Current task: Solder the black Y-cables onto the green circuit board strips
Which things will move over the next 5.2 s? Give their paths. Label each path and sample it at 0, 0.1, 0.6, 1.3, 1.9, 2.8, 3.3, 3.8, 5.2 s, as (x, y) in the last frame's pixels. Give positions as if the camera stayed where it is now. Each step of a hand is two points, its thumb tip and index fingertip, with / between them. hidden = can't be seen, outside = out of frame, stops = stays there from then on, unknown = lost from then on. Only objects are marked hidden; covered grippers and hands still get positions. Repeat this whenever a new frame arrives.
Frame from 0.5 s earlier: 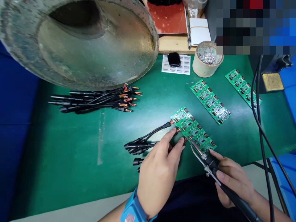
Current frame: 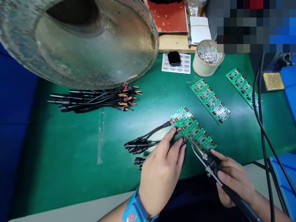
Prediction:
black soldering iron with solder feeder: (223, 181) (223, 181) (223, 182) (218, 184) (225, 180) (218, 180) (230, 174) (220, 179) (215, 177)
right hand: (221, 179)/(215, 177) (222, 179)/(216, 177) (219, 179)/(214, 178) (214, 177)/(208, 173) (220, 175)/(215, 173) (215, 176)/(207, 170) (223, 174)/(224, 165) (214, 174)/(213, 168) (210, 176)/(204, 167)

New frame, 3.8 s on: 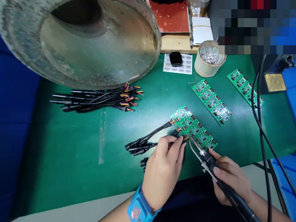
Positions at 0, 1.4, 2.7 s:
right hand: (215, 175)/(214, 169) (210, 177)/(205, 168) (222, 179)/(221, 171)

